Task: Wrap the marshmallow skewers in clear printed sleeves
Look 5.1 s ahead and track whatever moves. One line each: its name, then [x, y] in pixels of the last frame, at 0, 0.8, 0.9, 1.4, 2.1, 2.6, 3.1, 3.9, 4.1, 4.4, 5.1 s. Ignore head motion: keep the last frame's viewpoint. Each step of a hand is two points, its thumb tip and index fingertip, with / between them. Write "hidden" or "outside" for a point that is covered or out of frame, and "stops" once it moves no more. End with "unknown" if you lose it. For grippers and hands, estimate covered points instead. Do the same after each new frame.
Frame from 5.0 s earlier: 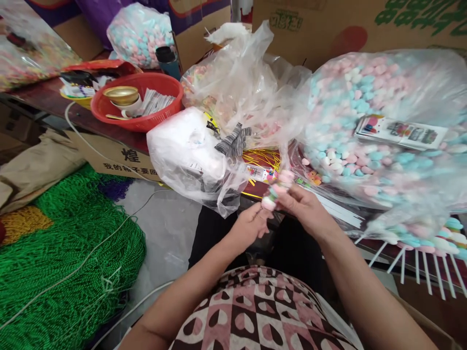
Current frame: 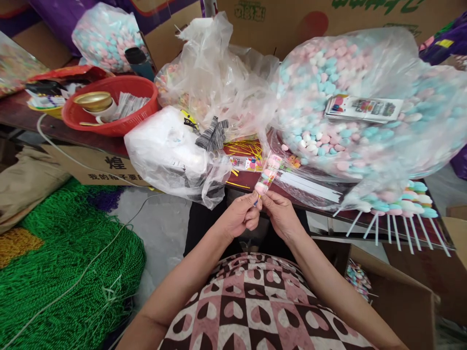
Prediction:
sleeved pink marshmallow skewer: [267, 176] [264, 175] [262, 176] [270, 178] [258, 185] [261, 198] [282, 220] [378, 293] hidden hidden hidden
gold twist tie: [259, 195] [257, 193] [256, 196] [260, 198] [268, 158] [263, 168] [270, 199] hidden hidden hidden hidden
left hand: [260, 191]/[258, 208] [258, 189]/[256, 202] [257, 188]/[257, 203] [263, 195]/[261, 200] [239, 159]/[272, 179] [246, 162]/[263, 197] [268, 205]/[282, 201] [277, 208]/[284, 202] [267, 194]/[272, 188] [248, 166]/[252, 163] [242, 157]/[240, 161]
right hand: [260, 196]/[257, 198] [261, 195]/[259, 198] [260, 196]/[258, 198] [263, 195]/[267, 203] [276, 160]/[271, 167] [268, 172]/[265, 180] [271, 187]/[271, 192] [390, 288]/[386, 297] [388, 288]/[382, 287] [343, 265]/[335, 258] [315, 248]/[308, 240]

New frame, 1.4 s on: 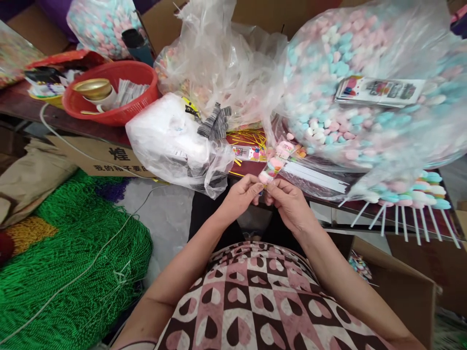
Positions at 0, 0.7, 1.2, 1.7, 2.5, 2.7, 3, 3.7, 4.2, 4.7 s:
sleeved pink marshmallow skewer: [274, 165] [261, 172] [264, 185] [285, 207] [379, 281] hidden hidden hidden hidden hidden
gold twist tie: [263, 187] [272, 144] [267, 154] [274, 186] hidden hidden hidden hidden hidden hidden
clear printed sleeve: [247, 154] [247, 154] [247, 154] [247, 154] [247, 154] [247, 154] [247, 154] [250, 154] [270, 149] [283, 169]
left hand: [266, 183]/[264, 189] [242, 141]/[276, 164] [249, 147]/[266, 185] [271, 193]/[285, 189] [280, 197]/[287, 191] [270, 183]/[275, 177] [251, 154]/[255, 151] [245, 146]/[243, 150] [266, 144]/[264, 149] [215, 135]/[219, 131]
right hand: [266, 183]/[270, 191] [281, 147]/[275, 154] [273, 159]/[268, 167] [275, 174]/[275, 180] [391, 276]/[386, 285] [388, 277]/[382, 276] [345, 254]/[337, 247] [317, 237]/[311, 229] [302, 188]/[297, 180] [293, 168]/[293, 170]

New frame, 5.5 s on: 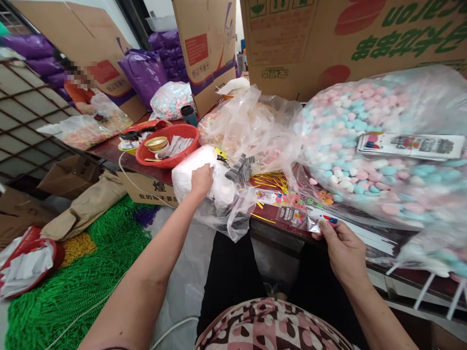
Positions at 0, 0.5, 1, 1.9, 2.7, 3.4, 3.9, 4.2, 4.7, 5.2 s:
clear printed sleeve: [305, 217] [304, 217] [305, 218] [321, 239] [314, 225] [337, 251] [349, 261] [324, 234] [323, 232] [325, 240]
left hand: [212, 167]/[210, 167] [212, 168]/[211, 170] [216, 170]/[212, 172] [320, 240]/[303, 246] [306, 221]/[291, 238] [320, 241]/[307, 258] [325, 244]/[317, 258] [313, 230]/[312, 239] [310, 225]/[311, 238] [304, 232]/[309, 246]
right hand: [320, 221]/[319, 223] [321, 221]/[319, 224] [321, 221]/[319, 222] [333, 237]/[334, 244] outside [365, 247]/[353, 259] [400, 267]/[389, 293] outside outside outside

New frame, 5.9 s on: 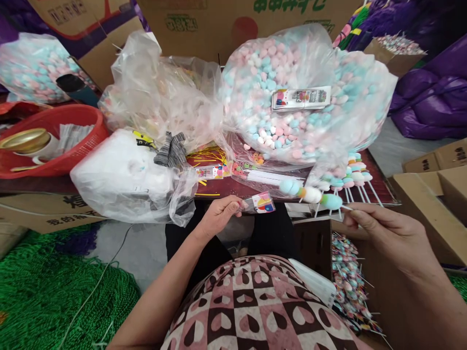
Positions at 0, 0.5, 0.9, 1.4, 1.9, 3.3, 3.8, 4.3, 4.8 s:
clear printed sleeve: [256, 204] [266, 212] [262, 217] [249, 199] [245, 198] hidden hidden hidden hidden
blue, white and orange marshmallow skewer: [311, 195] [268, 177] [247, 180] [283, 165] [279, 198] [301, 150] [282, 154] [270, 167] [269, 176]
pink marshmallow: hidden hidden hidden hidden hidden [245, 149] [253, 151] [252, 160] [253, 169]
left hand: [239, 201]/[245, 208] [250, 208]/[252, 217] [253, 209]/[255, 219] [235, 194]/[243, 202] [231, 193]/[236, 205] [249, 145]/[242, 150] [253, 153]/[252, 150] [252, 164]/[253, 159] [252, 173]/[259, 164]
right hand: [347, 214]/[342, 210] [295, 204]/[288, 206] [272, 208]/[269, 212] [297, 200]/[292, 203] [305, 218]/[299, 222] [314, 187]/[307, 186] [303, 187]/[297, 184] [295, 198]/[288, 191] [295, 201]/[286, 197]

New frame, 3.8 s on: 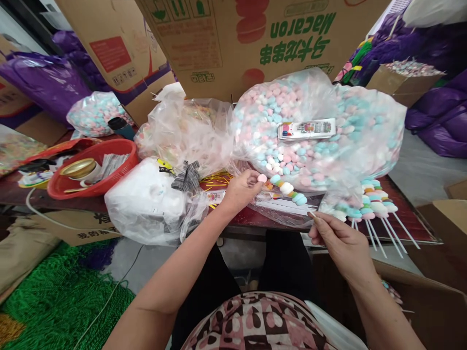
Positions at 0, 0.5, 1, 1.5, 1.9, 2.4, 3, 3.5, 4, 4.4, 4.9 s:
clear printed sleeve: hidden hidden hidden hidden hidden [262, 215] [259, 218] [261, 225] [261, 234] [259, 233] [257, 225]
blue, white and orange marshmallow skewer: [287, 189] [278, 198] [277, 205] [274, 208] [268, 207] [267, 202] [268, 204] [260, 212] [261, 220] [259, 219] [291, 189]
pink marshmallow: [262, 179] [262, 187] [263, 195] [263, 198] [259, 195] [254, 192] [255, 190] [249, 202] [256, 206] [256, 206] [288, 166]
left hand: [262, 181]/[261, 178] [261, 191]/[262, 186] [261, 200]/[268, 191] [256, 204]/[268, 192] [253, 202]/[261, 188] [249, 200]/[249, 181] [241, 197]/[250, 193] [250, 203]/[254, 194] [259, 208]/[260, 199] [259, 209]/[260, 197] [239, 206]/[243, 193]
right hand: [314, 219]/[308, 214] [306, 229]/[299, 221] [306, 234]/[298, 227] [303, 233]/[294, 226] [286, 239]/[278, 229] [289, 230]/[281, 227] [288, 234]/[281, 231] [285, 242]/[278, 235] [270, 248]/[263, 243] [264, 247]/[259, 246] [286, 223]/[281, 223]

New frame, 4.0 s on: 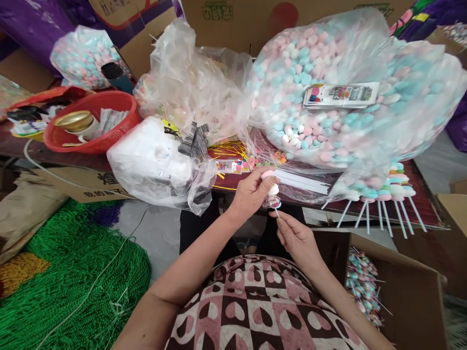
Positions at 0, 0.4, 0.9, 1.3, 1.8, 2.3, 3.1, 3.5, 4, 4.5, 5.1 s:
clear printed sleeve: [271, 202] [268, 202] [267, 194] [272, 199] [274, 200] [276, 198] [274, 195] [263, 190] [267, 197] [270, 202] [270, 201]
blue, white and orange marshmallow skewer: [272, 190] [270, 189] [315, 157] [278, 162] [285, 159] [286, 156] [301, 150] [311, 197] [305, 210] [304, 210] [300, 211]
pink marshmallow: [268, 175] [268, 175] [318, 130] [269, 143] [281, 138] [281, 135] [297, 128] [293, 182] [286, 201] [285, 205] [282, 204]
left hand: [274, 176]/[273, 168] [273, 177]/[273, 167] [252, 172]/[255, 161] [264, 184]/[263, 169] [271, 197]/[267, 200] [266, 190]/[263, 195] [259, 190]/[257, 195] [248, 183]/[249, 190] [256, 188]/[253, 195] [259, 190]/[253, 196] [260, 188]/[255, 194]
right hand: [278, 217]/[269, 212] [272, 215]/[265, 214] [302, 193]/[295, 193] [285, 196]/[277, 197] [288, 192]/[281, 190] [289, 191]/[281, 191] [305, 187]/[296, 184] [333, 218]/[323, 215] [341, 227]/[325, 220] [342, 223]/[328, 218] [332, 224]/[324, 222]

